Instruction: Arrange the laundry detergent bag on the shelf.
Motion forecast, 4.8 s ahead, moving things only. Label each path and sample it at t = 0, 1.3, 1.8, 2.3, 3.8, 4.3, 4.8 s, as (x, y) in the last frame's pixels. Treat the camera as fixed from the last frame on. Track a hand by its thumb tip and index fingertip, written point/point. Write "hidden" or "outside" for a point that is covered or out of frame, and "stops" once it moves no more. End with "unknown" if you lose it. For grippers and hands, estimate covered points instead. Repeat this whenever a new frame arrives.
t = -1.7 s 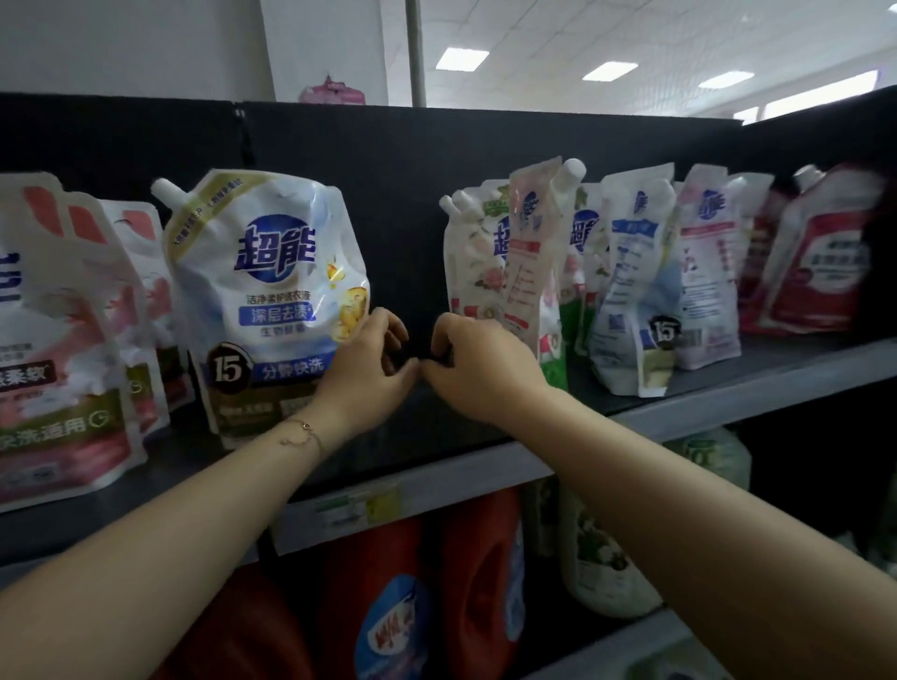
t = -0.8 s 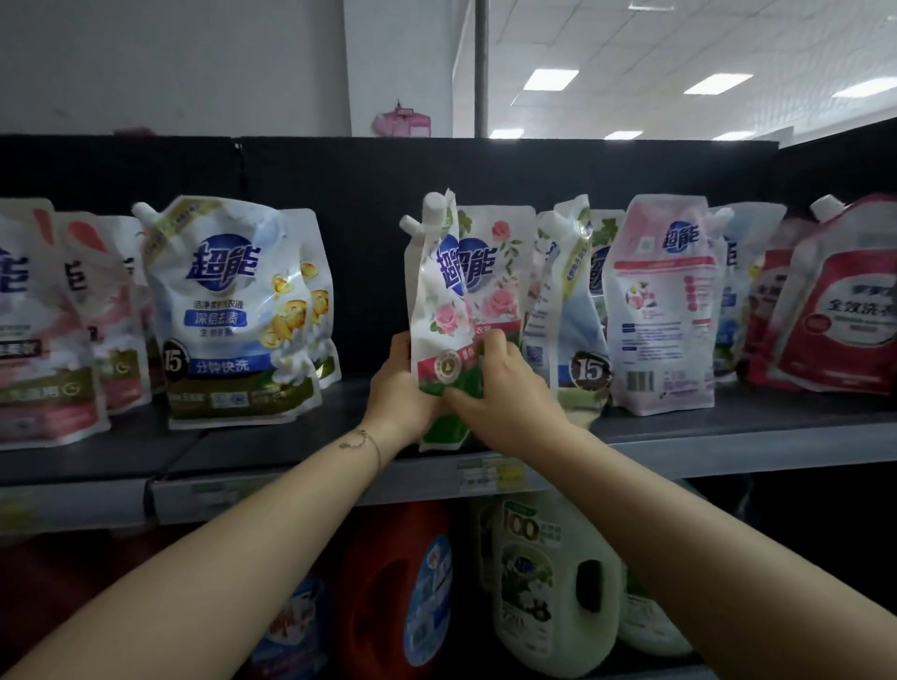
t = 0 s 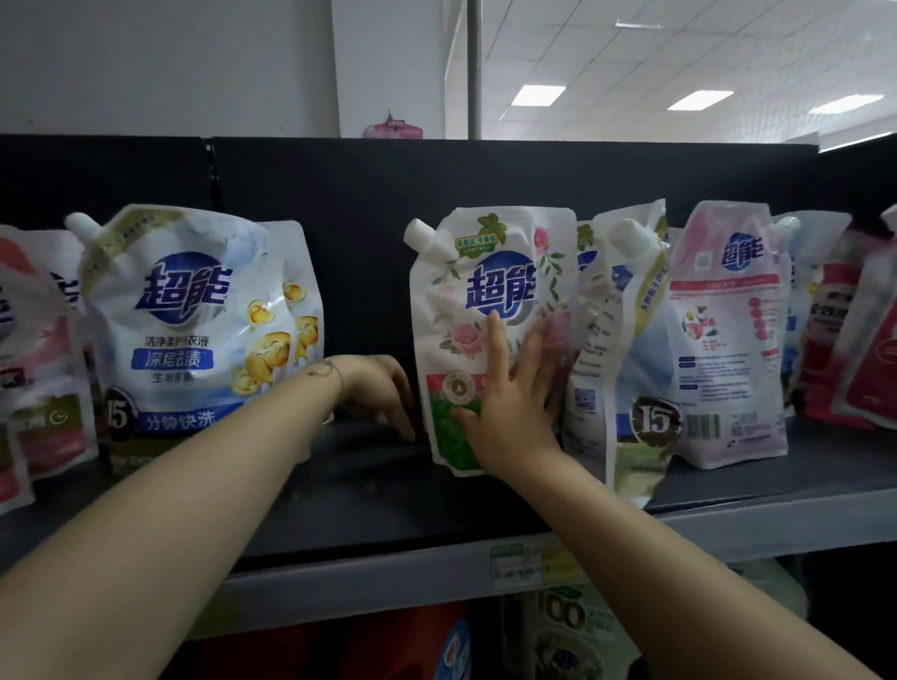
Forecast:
white and green rose detergent pouch: (493, 336) (443, 341) (418, 338) (426, 342) (368, 341) stops
white and green rose detergent pouch: hidden (382, 325) (352, 320) (496, 333) stops
white and green rose detergent pouch: hidden (362, 306) (329, 299) (457, 319) stops
white and blue detergent pouch: (625, 351) (625, 351) (625, 351) (625, 351) (641, 340) (647, 351) (622, 356)
left hand: (414, 436)/(416, 414) (380, 324)/(382, 328) (356, 316)/(352, 317) (413, 402)/(326, 306) (629, 448)/(588, 366) (648, 416)/(588, 394) (635, 427)/(583, 400)
right hand: (453, 392)/(496, 305) (404, 408)/(437, 301) (367, 397)/(389, 303) (399, 419)/(478, 304) (615, 452)/(602, 442) (647, 396)/(677, 400) (633, 414)/(660, 403)

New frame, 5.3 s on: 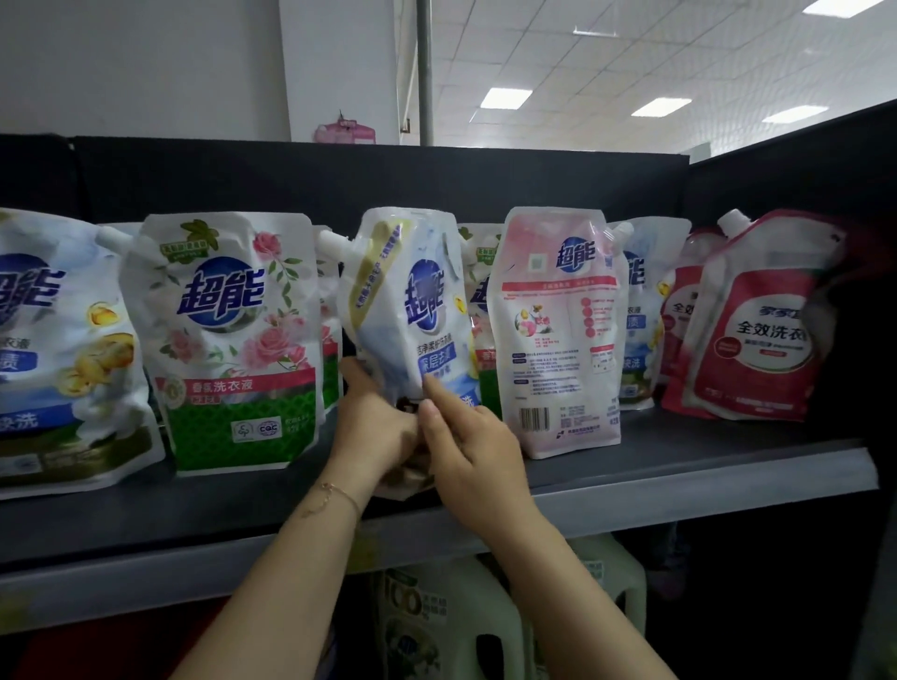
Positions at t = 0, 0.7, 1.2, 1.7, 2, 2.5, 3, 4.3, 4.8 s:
rose detergent pouch with pink back: (558, 331) (558, 331) (558, 331) (558, 331) (568, 330) (557, 330) (416, 342) (343, 349) (208, 358)
white and blue detergent pouch: (409, 348) (395, 281) (625, 274) (667, 331) (680, 331) (661, 328) stops
left hand: (433, 379)/(390, 359) (429, 367)/(391, 322) (650, 353)/(603, 311) (733, 378)/(649, 346) (580, 339)/(537, 309) (520, 341)/(512, 334) (361, 358)/(360, 366) (351, 423)/(299, 403) (181, 422)/(92, 414)
right hand: (423, 408)/(417, 374) (441, 349)/(463, 319) (666, 331)/(682, 304) (692, 385)/(713, 343) (626, 426)/(712, 342) (625, 409)/(693, 338) (406, 470)/(415, 423) (384, 446)/(392, 384) (241, 463)/(274, 393)

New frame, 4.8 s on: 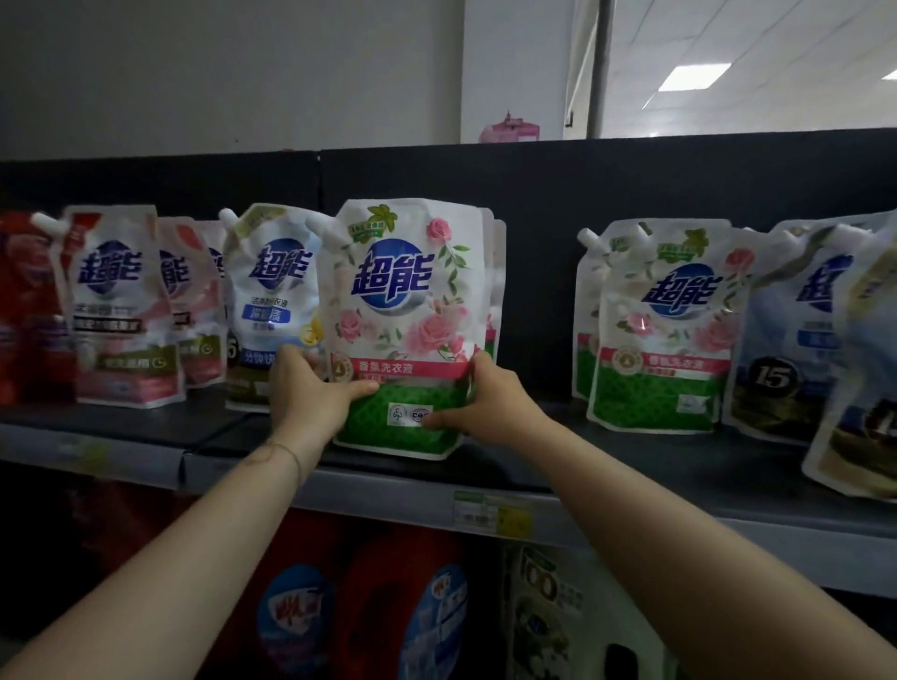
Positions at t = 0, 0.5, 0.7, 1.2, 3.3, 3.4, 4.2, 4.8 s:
white and green rose detergent pouch: (670, 328) (667, 325) (668, 327) (656, 331) (537, 320) (532, 319) stops
white and green rose detergent pouch: (587, 320) (587, 320) (587, 320) (589, 301) (502, 229) (500, 233) hidden hidden
white and blue detergent pouch: (862, 372) (862, 372) (862, 372) (862, 372) (862, 372) (862, 372) outside (867, 354)
white and blue detergent pouch: hidden hidden hidden hidden hidden hidden (744, 301) (732, 315)
left hand: (378, 377)/(323, 360) (563, 403)/(555, 389) (623, 396)/(594, 364) (641, 309)/(556, 318) (586, 328)/(554, 325) (603, 330)/(588, 328) (703, 318)/(697, 331) (739, 342)/(739, 341)
right hand: (419, 419)/(446, 366) (612, 403)/(633, 369) (661, 396)/(722, 362) (659, 375)/(667, 362) (586, 359)/(588, 358) (605, 364)/(610, 354) (870, 395)/outside (840, 395)/(880, 327)

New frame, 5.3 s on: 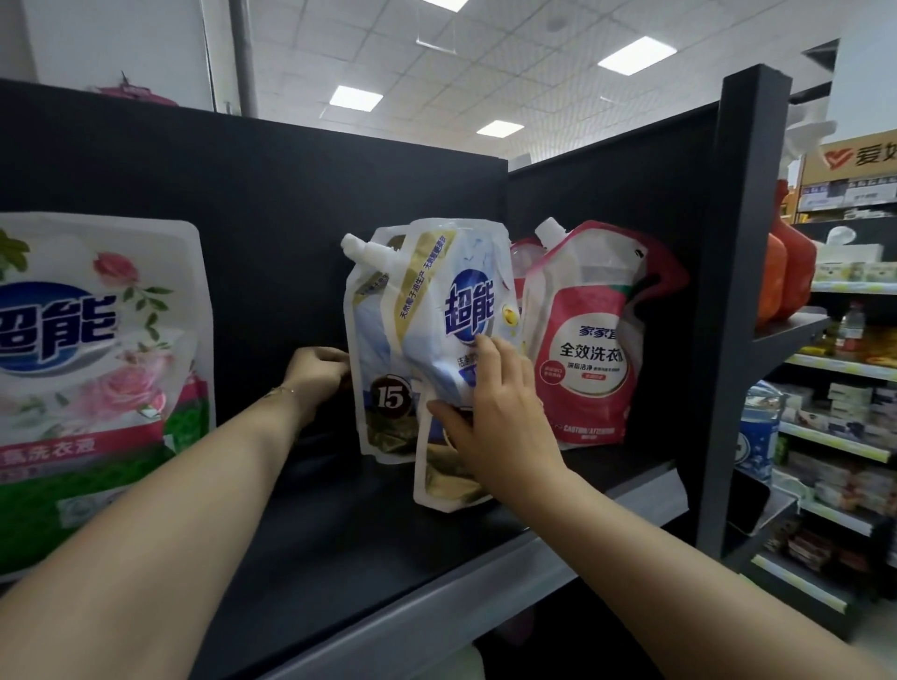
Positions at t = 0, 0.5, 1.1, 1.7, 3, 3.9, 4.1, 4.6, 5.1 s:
white and blue detergent pouch: (455, 362) (463, 359) (457, 361) (454, 361) (322, 372) (319, 371) (332, 368) stops
white and blue detergent pouch: (378, 351) (378, 351) (378, 351) (378, 351) (409, 461) hidden hidden hidden hidden
white and blue detergent pouch: (352, 334) (331, 341) (297, 340) (286, 341) hidden hidden hidden hidden hidden
left hand: (357, 366)/(361, 365) (314, 369)/(313, 382) (319, 406)/(263, 363) (306, 419)/(310, 341) (227, 409)/(227, 405) (267, 445)/(260, 449) (257, 442)/(239, 454) (232, 436)/(207, 457) (245, 441)/(229, 435)
right hand: (435, 405)/(476, 342) (437, 393)/(477, 326) (434, 395)/(467, 330) (428, 397)/(462, 330) (265, 459)/(311, 362) (403, 375)/(411, 382) (418, 376)/(417, 391) (430, 375)/(428, 382) (374, 389)/(409, 385)

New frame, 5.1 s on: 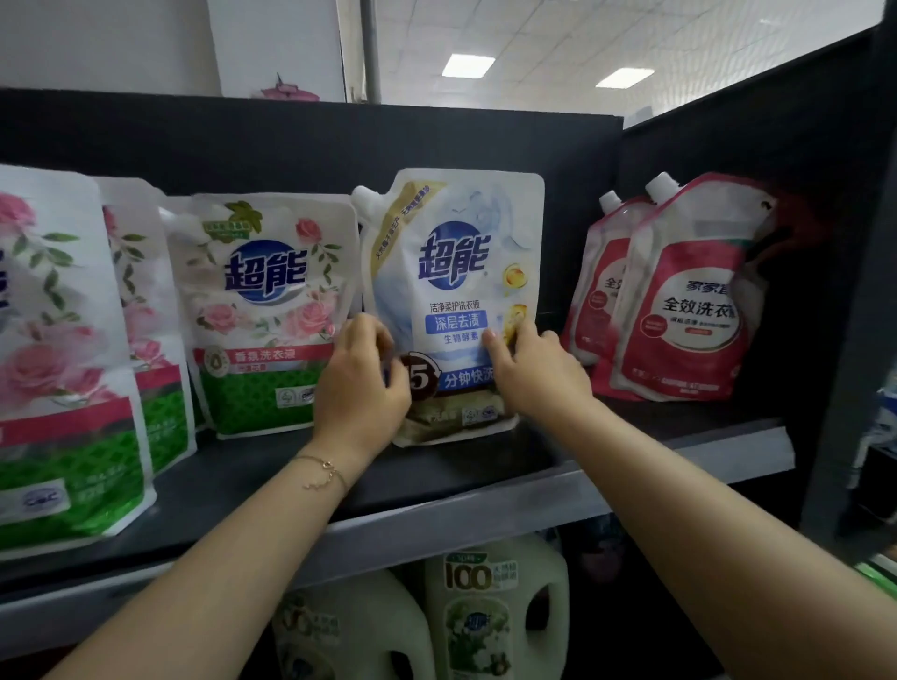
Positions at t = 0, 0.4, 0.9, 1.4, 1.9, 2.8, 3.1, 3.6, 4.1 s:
red and white detergent pouch: (694, 290) (694, 290) (713, 289) (708, 288) (671, 286) (700, 299) (696, 301) (700, 300) (681, 299)
left hand: (394, 355)/(385, 348) (510, 364)/(502, 354) (632, 329)/(611, 308) (619, 283)/(623, 299) (603, 286)/(605, 301) (583, 312)/(563, 309) (589, 293)/(575, 295) (571, 305)/(567, 304) (527, 316)/(512, 311)
right hand: (487, 326)/(515, 329) (531, 348)/(552, 358) (669, 346)/(690, 354) (663, 362)/(678, 320) (622, 347)/(658, 307) (673, 312)/(708, 279) (674, 312)/(703, 285) (680, 308)/(716, 286) (672, 305)/(694, 283)

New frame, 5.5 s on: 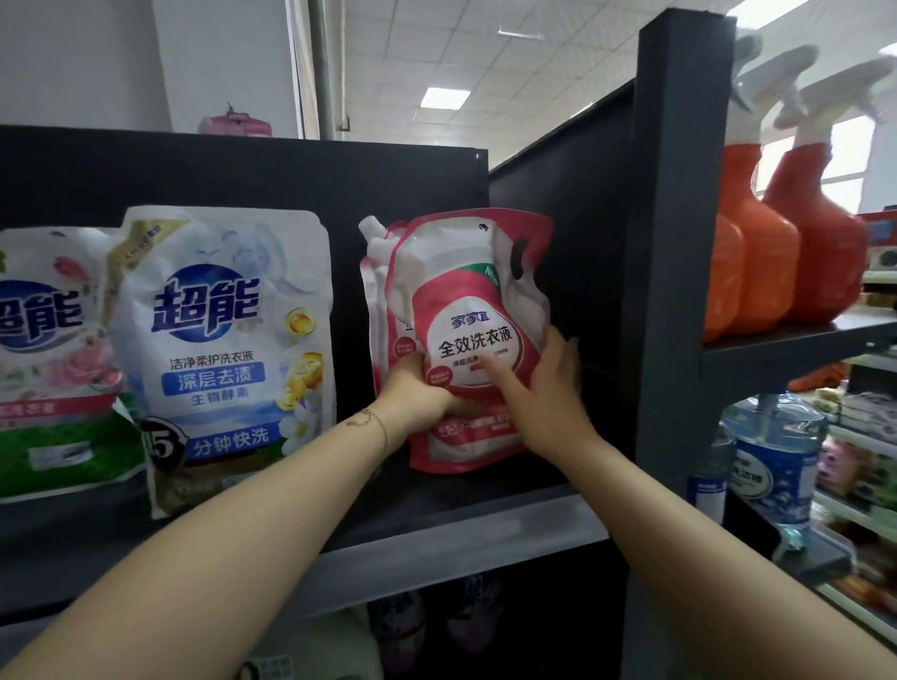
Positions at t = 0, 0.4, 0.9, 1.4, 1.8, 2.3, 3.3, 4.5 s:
white and blue detergent pouch: (224, 358) (224, 358) (224, 358) (224, 358) (224, 358) (224, 358) (237, 348) (262, 348)
red and white detergent pouch: (467, 339) (444, 339) (439, 339) (415, 333) (420, 331) (421, 330) (432, 336) (413, 335)
left hand: (481, 409)/(460, 363) (458, 407)/(387, 348) (467, 465)/(474, 360) (421, 420)/(414, 322) (432, 433)/(431, 313) (434, 445)/(428, 329) (313, 466)/(313, 440) (196, 463)/(211, 373)
right hand: (482, 352)/(541, 320) (469, 461)/(520, 314) (450, 455)/(497, 321) (402, 436)/(469, 312) (419, 429)/(484, 307) (431, 425)/(478, 308) (344, 437)/(338, 365) (270, 458)/(230, 353)

